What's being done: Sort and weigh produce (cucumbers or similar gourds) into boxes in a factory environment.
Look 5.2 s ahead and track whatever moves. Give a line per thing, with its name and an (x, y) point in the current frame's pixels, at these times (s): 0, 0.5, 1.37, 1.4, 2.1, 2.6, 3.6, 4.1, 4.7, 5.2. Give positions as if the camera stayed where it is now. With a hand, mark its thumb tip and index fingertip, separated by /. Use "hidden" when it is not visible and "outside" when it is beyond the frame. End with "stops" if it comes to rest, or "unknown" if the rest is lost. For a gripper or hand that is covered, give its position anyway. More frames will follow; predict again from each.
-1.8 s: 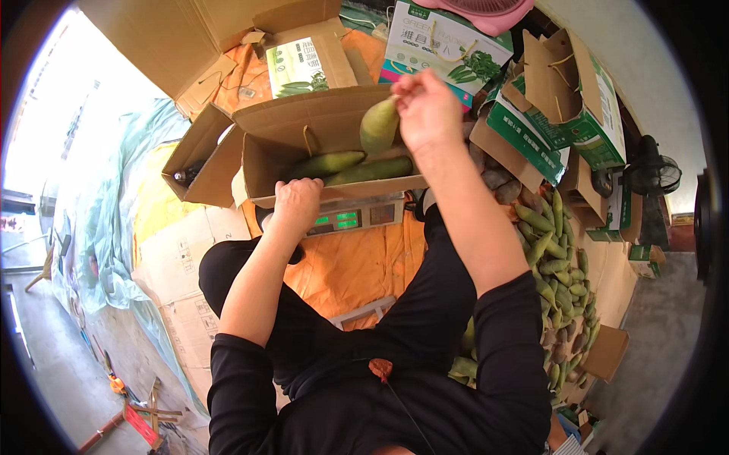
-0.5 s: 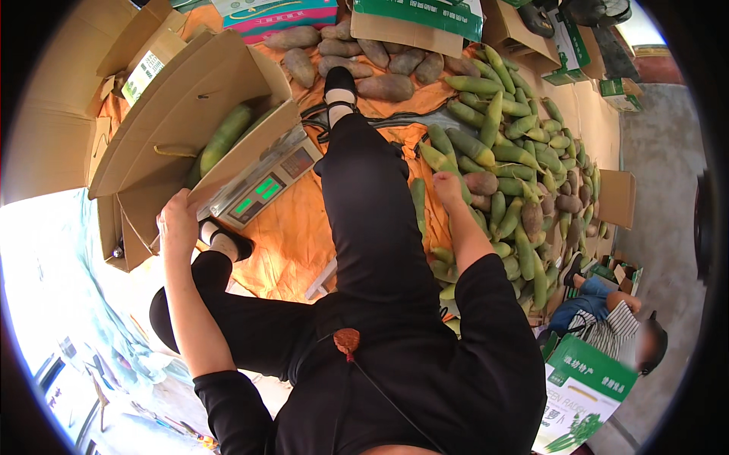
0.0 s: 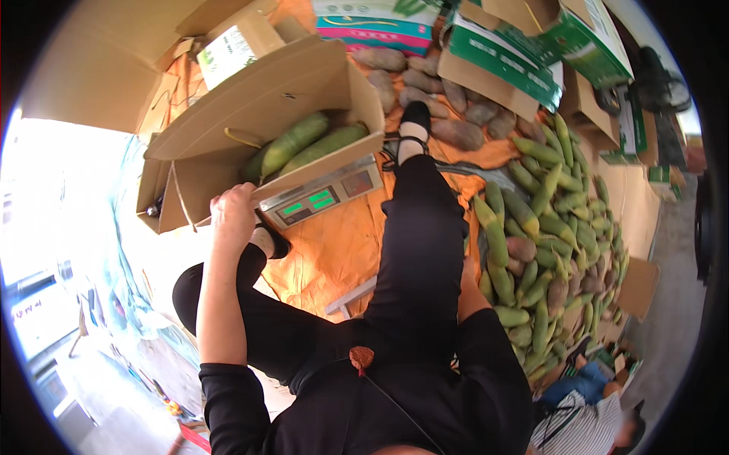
open brown cardboard box: (268, 131) (263, 140) (263, 140) (260, 140) (274, 131) (271, 130) (265, 133) (264, 136) (260, 142) (244, 147)
short green radish: (479, 213) (475, 208) (246, 161) (251, 166) (224, 171) stops
long green radish: hidden hidden hidden hidden hidden (483, 226) hidden hidden (480, 132) (272, 122)
left hand: (252, 203)/(253, 194) (248, 208)/(253, 199) (249, 203)/(254, 196) (249, 202)/(253, 196) (257, 196)/(255, 186) (247, 201)/(244, 187) (243, 206)/(242, 193) (253, 207)/(251, 198) (259, 209)/(259, 201) (263, 230)/(259, 186)
right hand: (447, 259)/(455, 257) (450, 212)/(453, 202) (271, 163)/(260, 128) (271, 163)/(259, 128) (457, 210)/(455, 202) (462, 231)/(467, 226) (432, 228)/(444, 221) (431, 206)/(432, 207) (463, 153)/(482, 122) (290, 156)/(262, 103)

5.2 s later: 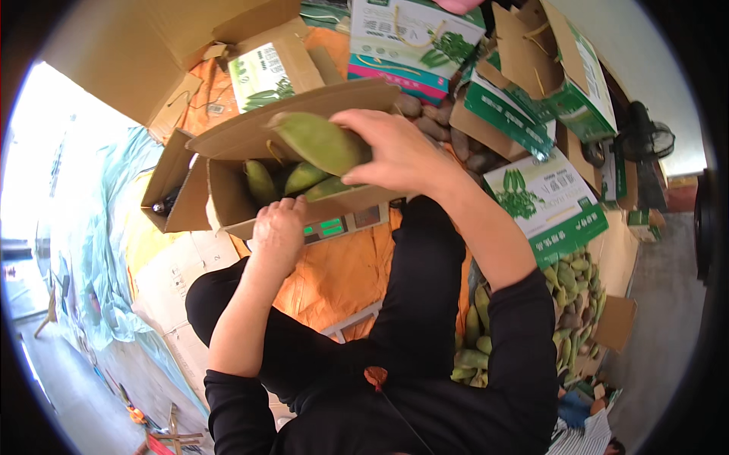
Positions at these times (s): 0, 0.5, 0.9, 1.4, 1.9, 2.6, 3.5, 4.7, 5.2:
open brown cardboard box: (290, 159) (312, 155) (317, 159) (311, 158) (316, 156) (308, 156) (308, 154) (325, 158) (319, 161)
green and white radish gift box: (547, 207) (547, 207) (547, 207) (543, 203) (562, 227) (663, 164) (605, 54) hidden hidden
long green radish: (319, 142) (331, 167) stops
left hand: (294, 242)/(299, 198) (294, 217)/(298, 194) (295, 214)/(297, 192) (292, 215)/(294, 193) (304, 212)/(305, 192) (302, 213)/(302, 192) (308, 211)/(308, 192) (286, 215)/(291, 189) (288, 213)/(293, 187)
right hand: (352, 174)/(337, 122) (447, 189)/(447, 176) (499, 253)/(501, 251) (496, 231)/(502, 233) (546, 253)/(546, 250) (651, 225)/(652, 215) (619, 98)/(625, 103) (431, 327)/(433, 323) (412, 327)/(422, 317)

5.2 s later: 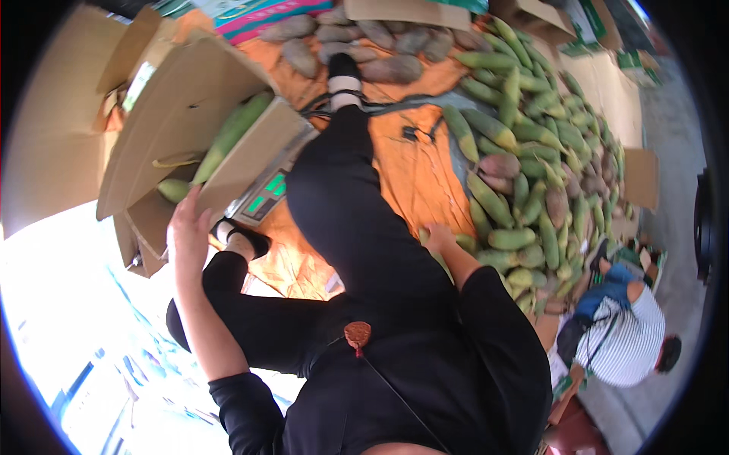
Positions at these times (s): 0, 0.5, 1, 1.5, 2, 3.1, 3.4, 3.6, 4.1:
green radish with pale tip: (433, 245) (444, 229) (458, 209) (415, 85) (201, 102) (196, 152) stops
left hand: (204, 212)/(197, 186) (209, 213)/(198, 190) (202, 207)/(190, 188) (199, 214)/(187, 195) (207, 217)/(197, 207) (177, 206)/(159, 190) (150, 218)/(128, 220) (160, 223)/(143, 235) (170, 218)/(171, 238)
right hand: (418, 244)/(426, 229) (428, 236)/(433, 231) (443, 215)/(449, 199) (439, 100)/(464, 69) (202, 100)/(209, 50) (268, 45)/(277, 39) (268, 58)/(286, 52) (266, 74)/(291, 64) (276, 81)/(297, 67)

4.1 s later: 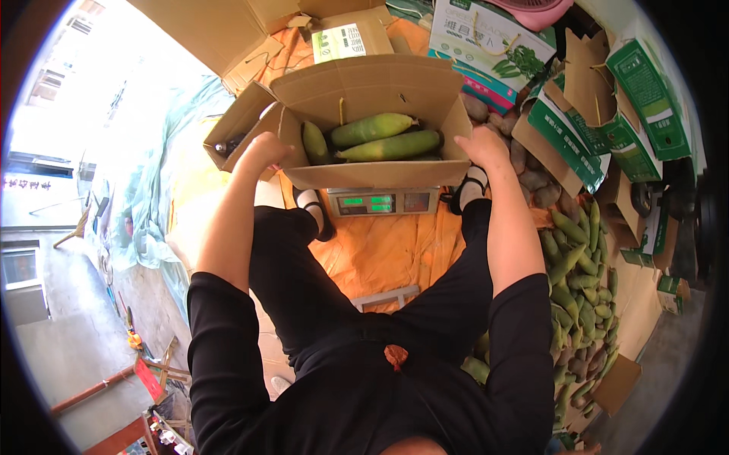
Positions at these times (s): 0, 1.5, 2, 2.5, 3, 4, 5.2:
open brown cardboard box: (374, 127) (238, 300) (242, 328) (226, 328) hidden hidden hidden
green and white radish gift box: (652, 100) (652, 100) (652, 100) (652, 100) (652, 100) (655, 95) (620, 88)
left hand: (295, 149)/(278, 162) (209, 338)/(206, 342) (221, 363)/(216, 367) (295, 279)/(293, 272) (286, 308)/(281, 299) (333, 186)/(335, 170) (365, 193)/(369, 137)
right hand: (456, 139)/(469, 141) (271, 277)/(274, 276) (247, 228)/(255, 226) (412, 168)/(414, 171) (432, 168)/(433, 167) (655, 147)/(663, 155) unknown

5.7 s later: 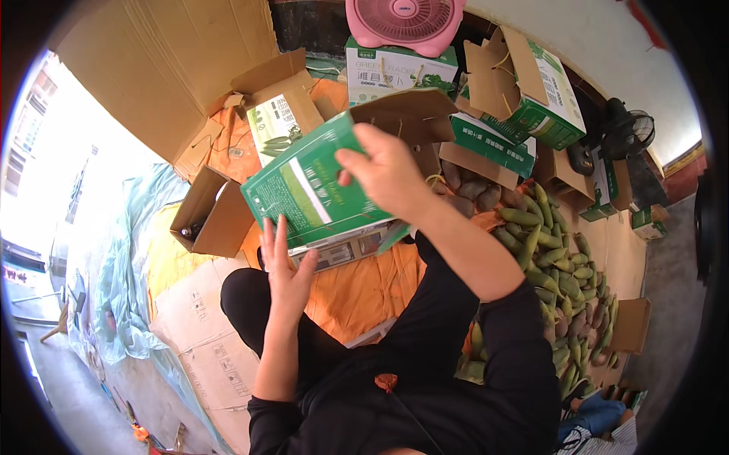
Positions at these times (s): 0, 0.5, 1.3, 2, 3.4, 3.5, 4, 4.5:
green and white radish gift box: (336, 182) (309, 179) (316, 190) (312, 188) (315, 189) (316, 189) (317, 191) (317, 195)
thick green radish: hidden hidden hidden (503, 356) (503, 337) (503, 328) (483, 195) (336, 200)
left hand: (313, 253)/(283, 220) (263, 252)/(261, 240) (302, 247)/(287, 223) (289, 237)/(287, 228) (298, 241)/(297, 231) stops
right hand: (339, 156)/(338, 155) (309, 233)/(310, 218) (360, 211)/(357, 208) (434, 316)/(431, 319) (503, 335)/(512, 317) (508, 324)/(518, 307) (518, 205)/(529, 178) (338, 191)/(349, 179)

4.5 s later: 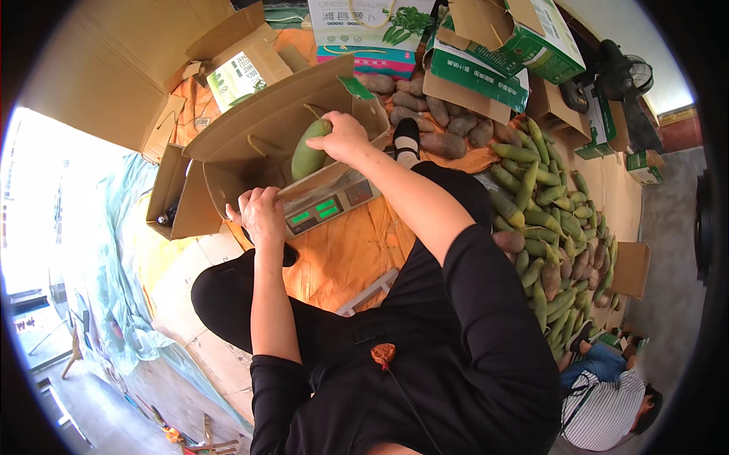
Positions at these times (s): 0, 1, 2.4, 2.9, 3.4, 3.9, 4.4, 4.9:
thick green radish: (311, 149) (343, 148) stops
green radish with thin root: hidden (437, 234) (450, 170) (270, 109) (282, 173) hidden hidden hidden
right hand: (312, 139)/(323, 124) (441, 235)/(442, 223) (447, 179)/(461, 153) (273, 130)/(270, 77) (278, 176)/(270, 155) (417, 134)/(415, 119) (452, 277)/(454, 272) (463, 296)/(466, 285)

